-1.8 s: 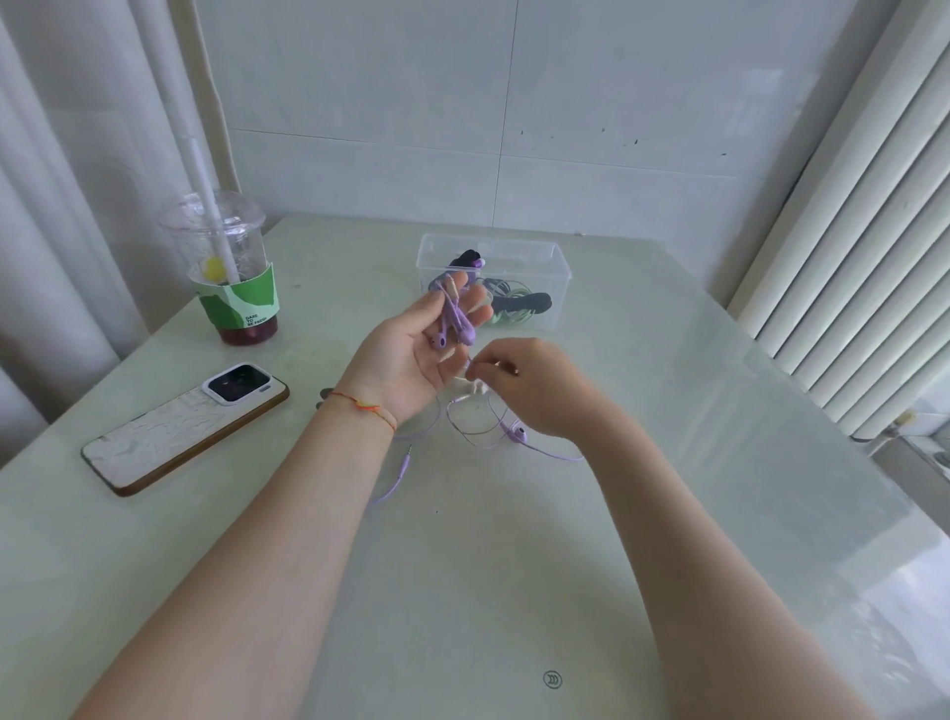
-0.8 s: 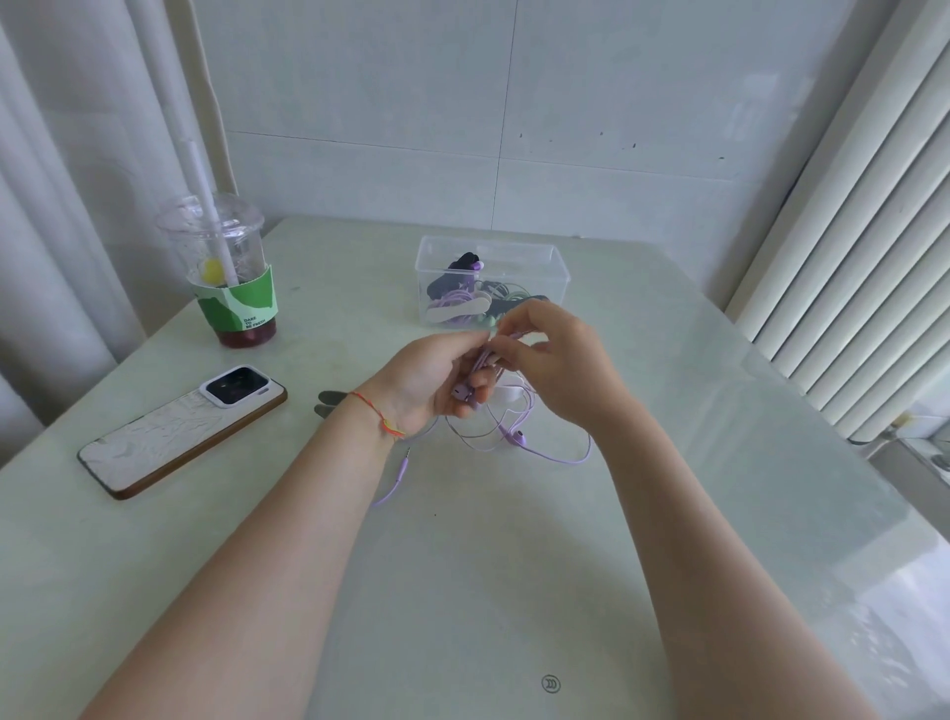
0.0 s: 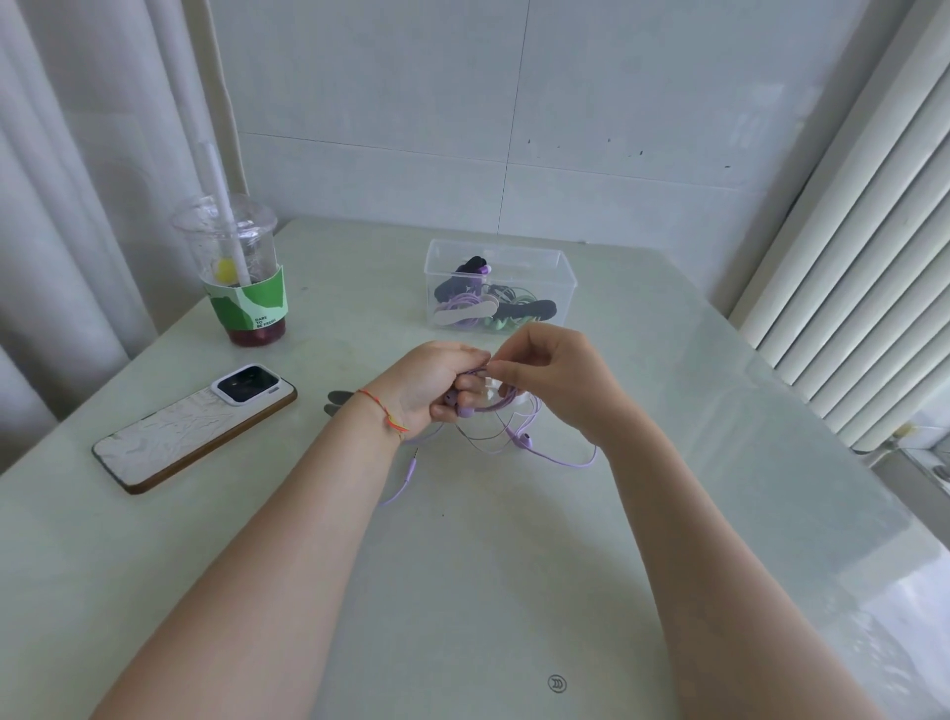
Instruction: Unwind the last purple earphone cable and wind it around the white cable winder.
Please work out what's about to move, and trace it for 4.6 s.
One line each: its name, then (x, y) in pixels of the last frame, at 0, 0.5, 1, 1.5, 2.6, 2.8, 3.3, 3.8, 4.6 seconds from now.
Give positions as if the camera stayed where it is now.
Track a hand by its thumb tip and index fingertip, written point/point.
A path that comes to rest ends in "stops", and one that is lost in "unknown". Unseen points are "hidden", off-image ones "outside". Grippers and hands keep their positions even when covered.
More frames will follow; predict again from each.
purple earphones: (487, 386) (502, 364) (527, 349) (538, 336) (505, 385) (499, 387) (504, 367) (513, 352) (523, 346)
white cable winder: (509, 398) (509, 398) (488, 373) (479, 327) (468, 326) (471, 324) (494, 325) (496, 349) (500, 353)
left hand: (483, 356)/(481, 368) (466, 339)/(481, 336) (481, 372)/(482, 359) (468, 343)/(466, 327) (459, 323)/(450, 301) (467, 319)/(455, 281) (491, 366)/(515, 329) (493, 350)/(512, 321) (500, 338)/(513, 347)
right hand: (490, 374)/(502, 369) (515, 356)/(525, 350) (547, 335)/(554, 340) (555, 326)/(557, 330) (515, 361)/(504, 359) (510, 360)/(501, 359) (523, 345)/(513, 349) (528, 332)/(508, 333) (539, 327)/(521, 333)

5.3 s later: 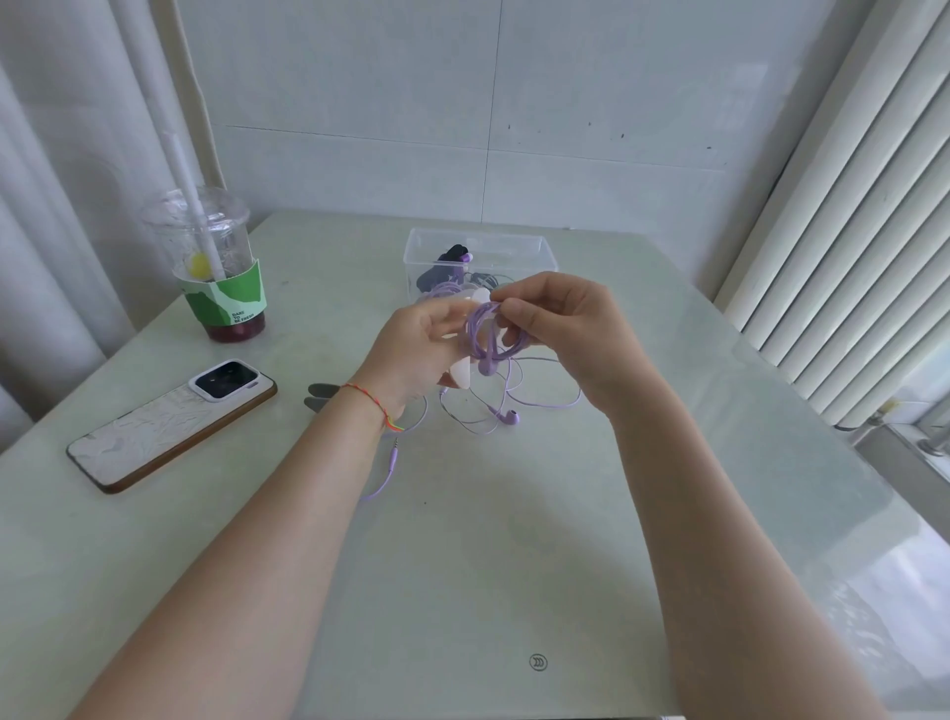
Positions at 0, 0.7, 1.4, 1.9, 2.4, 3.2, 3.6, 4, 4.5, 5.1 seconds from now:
purple earphones: (494, 336) (496, 340) (510, 340) (510, 347) (505, 355) (505, 353) (506, 351) (503, 355) (503, 368) (503, 368)
white cable winder: (469, 341) (476, 358) (494, 367) (497, 364) (499, 362) (491, 370) (493, 365) (485, 373) (486, 380) (480, 387)
left hand: (483, 334)/(487, 307) (493, 348)/(503, 348) (501, 356)/(522, 344) (508, 338)/(520, 350) (500, 375)/(519, 360) (508, 361)/(521, 354) (509, 361)/(509, 333) (508, 358)/(503, 342) (509, 376)/(509, 374) (508, 385)/(510, 367)
right hand: (508, 312)/(497, 304) (505, 315)/(495, 307) (516, 315)/(505, 309) (511, 321)/(498, 316) (506, 322)/(495, 317) (507, 324)/(501, 321) (511, 321)/(504, 325) (505, 328)/(499, 329) (508, 369)/(493, 341) (509, 359)/(503, 348)

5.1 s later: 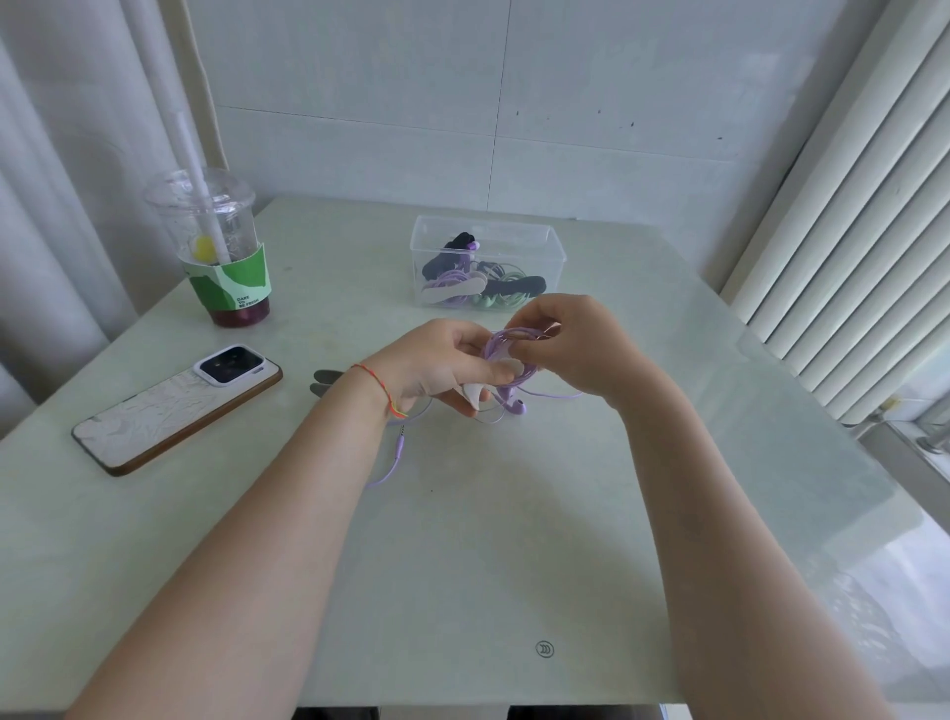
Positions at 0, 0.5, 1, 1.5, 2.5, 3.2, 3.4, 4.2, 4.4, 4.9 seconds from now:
purple earphones: (511, 358) (509, 359) (515, 360) (513, 351) (513, 358) (522, 326) (519, 326) (511, 342) (518, 327) (510, 318)
white cable winder: (487, 376) (481, 375) (488, 376) (496, 367) (504, 368) (519, 323) (518, 323) (504, 336) (503, 310) (495, 297)
left hand: (516, 374)/(517, 356) (514, 376)/(517, 353) (518, 377)/(521, 361) (514, 366)/(510, 324) (513, 382)/(508, 323) (488, 312)/(521, 308) (498, 335)/(516, 319) (491, 333)/(491, 324) (487, 328)/(485, 309) (476, 305)/(472, 300)
right hand: (517, 349)/(511, 337) (525, 344)/(514, 335) (520, 356)/(511, 344) (522, 338)/(518, 327) (521, 340)/(508, 340) (545, 310)/(542, 303) (538, 309)/(534, 308) (515, 336)/(513, 336) (525, 318)/(521, 320) (517, 312)/(521, 312)

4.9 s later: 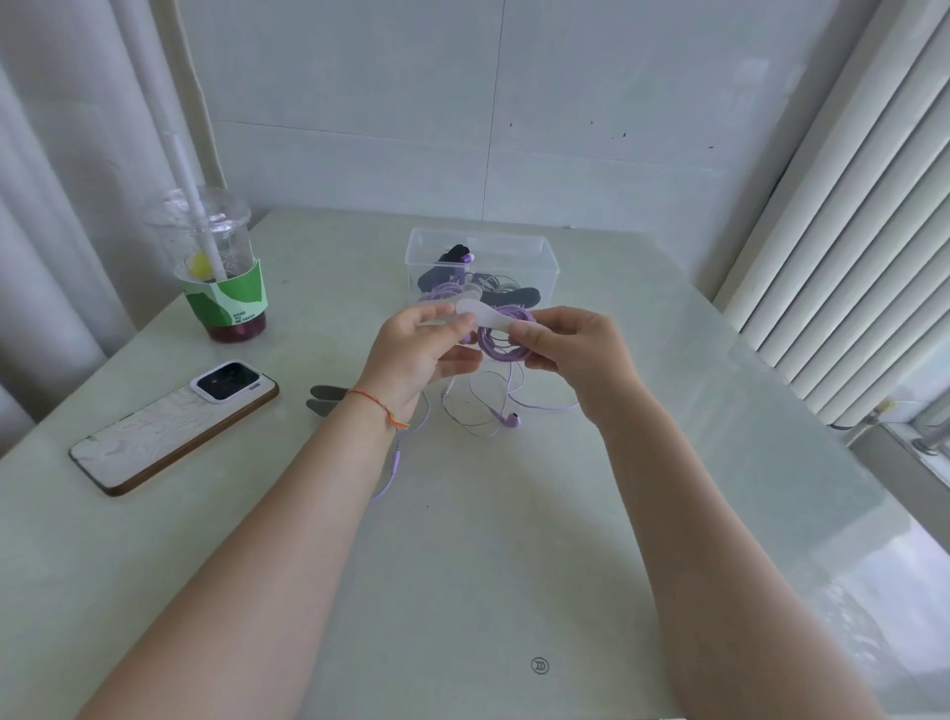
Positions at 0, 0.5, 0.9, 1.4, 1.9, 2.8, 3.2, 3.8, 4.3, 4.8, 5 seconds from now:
purple earphones: (503, 336) (517, 286) (500, 239) (502, 260) stops
white cable winder: (488, 315) (506, 273) (493, 227) (487, 247) stops
purple earphones: (479, 404) (479, 404) (479, 404) (479, 404) (479, 379) (496, 363) (481, 373) (506, 362) (492, 363) (503, 358) (505, 355)
left hand: (470, 320)/(466, 316) (447, 289)/(454, 272) (431, 295)/(434, 272) (440, 304)/(452, 298) (469, 313)/(468, 320) (457, 317)/(453, 328) (482, 293)/(483, 318) (452, 287)/(445, 303) (468, 298)/(464, 314) (450, 273)/(454, 288) (478, 294)/(488, 312)
right hand: (511, 328)/(515, 327) (524, 295)/(530, 295) (520, 243)/(524, 248) (528, 271)/(517, 275) (496, 303)/(494, 311) (612, 269)/(601, 265) (527, 272)/(498, 255) (604, 255)/(584, 259) (544, 271)/(515, 239) (487, 282)/(478, 293) (518, 256)/(502, 267)

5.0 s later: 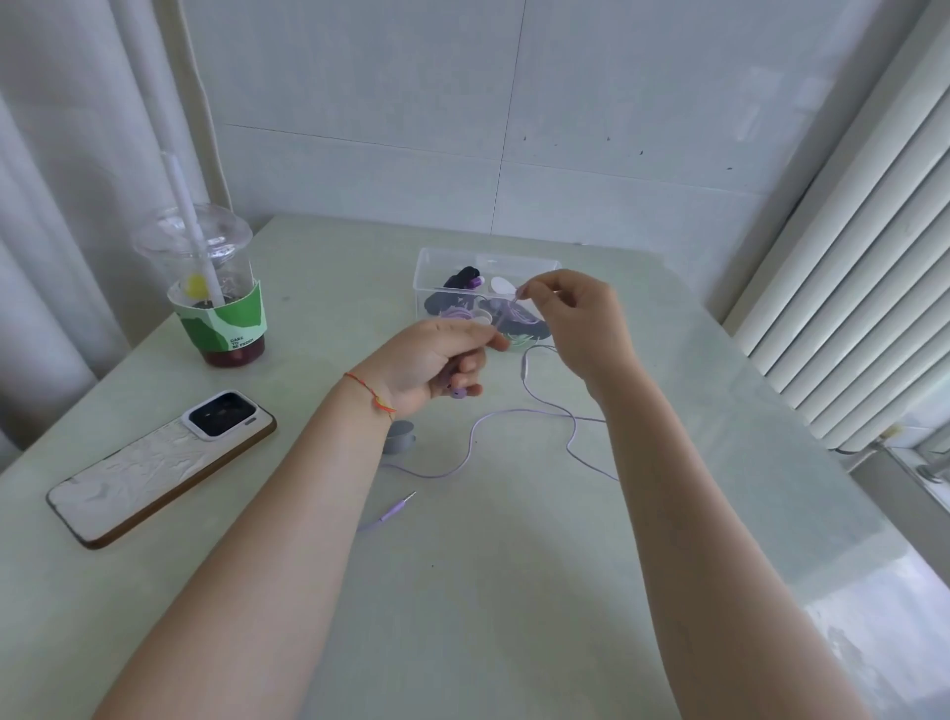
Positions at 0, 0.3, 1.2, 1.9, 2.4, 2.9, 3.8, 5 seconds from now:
purple earphones: (517, 390) (523, 391) (521, 409) (522, 411) (523, 421) (520, 415) (483, 328) (489, 369)
left hand: (492, 329)/(502, 350) (485, 290)/(510, 274) (464, 326)/(480, 325) (500, 322)/(510, 336) (487, 310)/(505, 314) (500, 341)/(510, 360) (474, 310)/(495, 285) (499, 343)/(512, 359)
right hand: (536, 290)/(519, 301) (511, 316)/(512, 339) (521, 328)/(516, 339) (524, 299)/(523, 314) (505, 362)/(500, 386) (512, 339)/(504, 352) (489, 371)/(474, 388) (513, 334)/(510, 354)

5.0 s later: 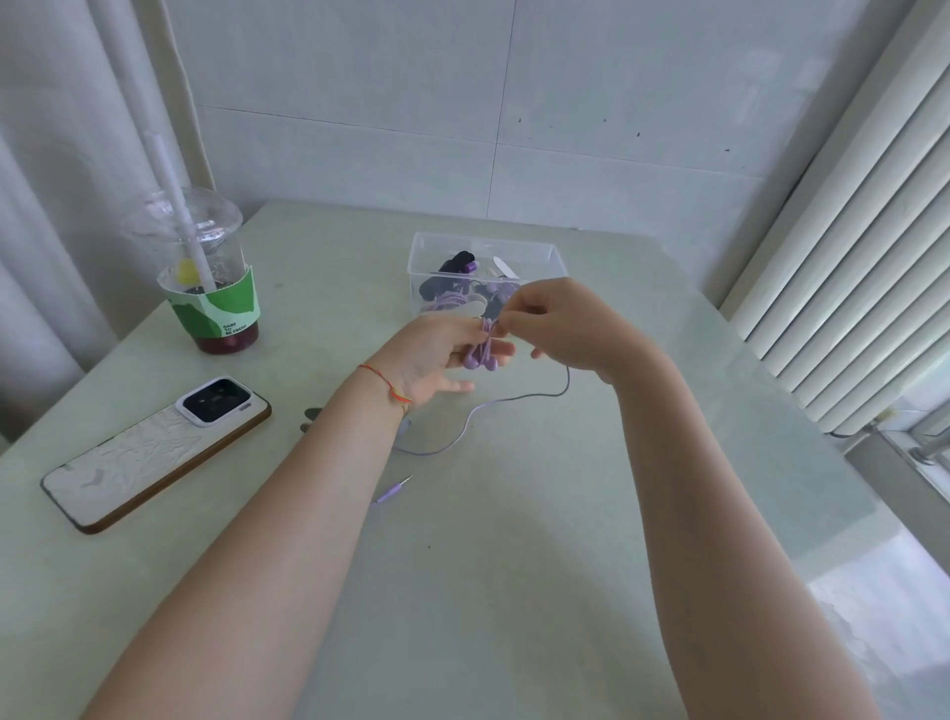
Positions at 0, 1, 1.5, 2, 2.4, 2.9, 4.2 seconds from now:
purple earphones: (484, 352) (491, 354) (469, 304) (494, 321) (474, 336) (485, 328) (457, 342)
left hand: (494, 327)/(507, 342) (495, 294)/(524, 345) (450, 260)/(494, 283) (458, 255)/(523, 299) (484, 291)/(502, 320) (480, 293)/(493, 316) (459, 316)/(459, 332)
right hand: (507, 317)/(505, 337) (503, 306)/(520, 321) (490, 355)/(490, 372) (522, 318)/(507, 327) (502, 351)/(496, 370) (510, 311)/(516, 331) (472, 319)/(467, 307)

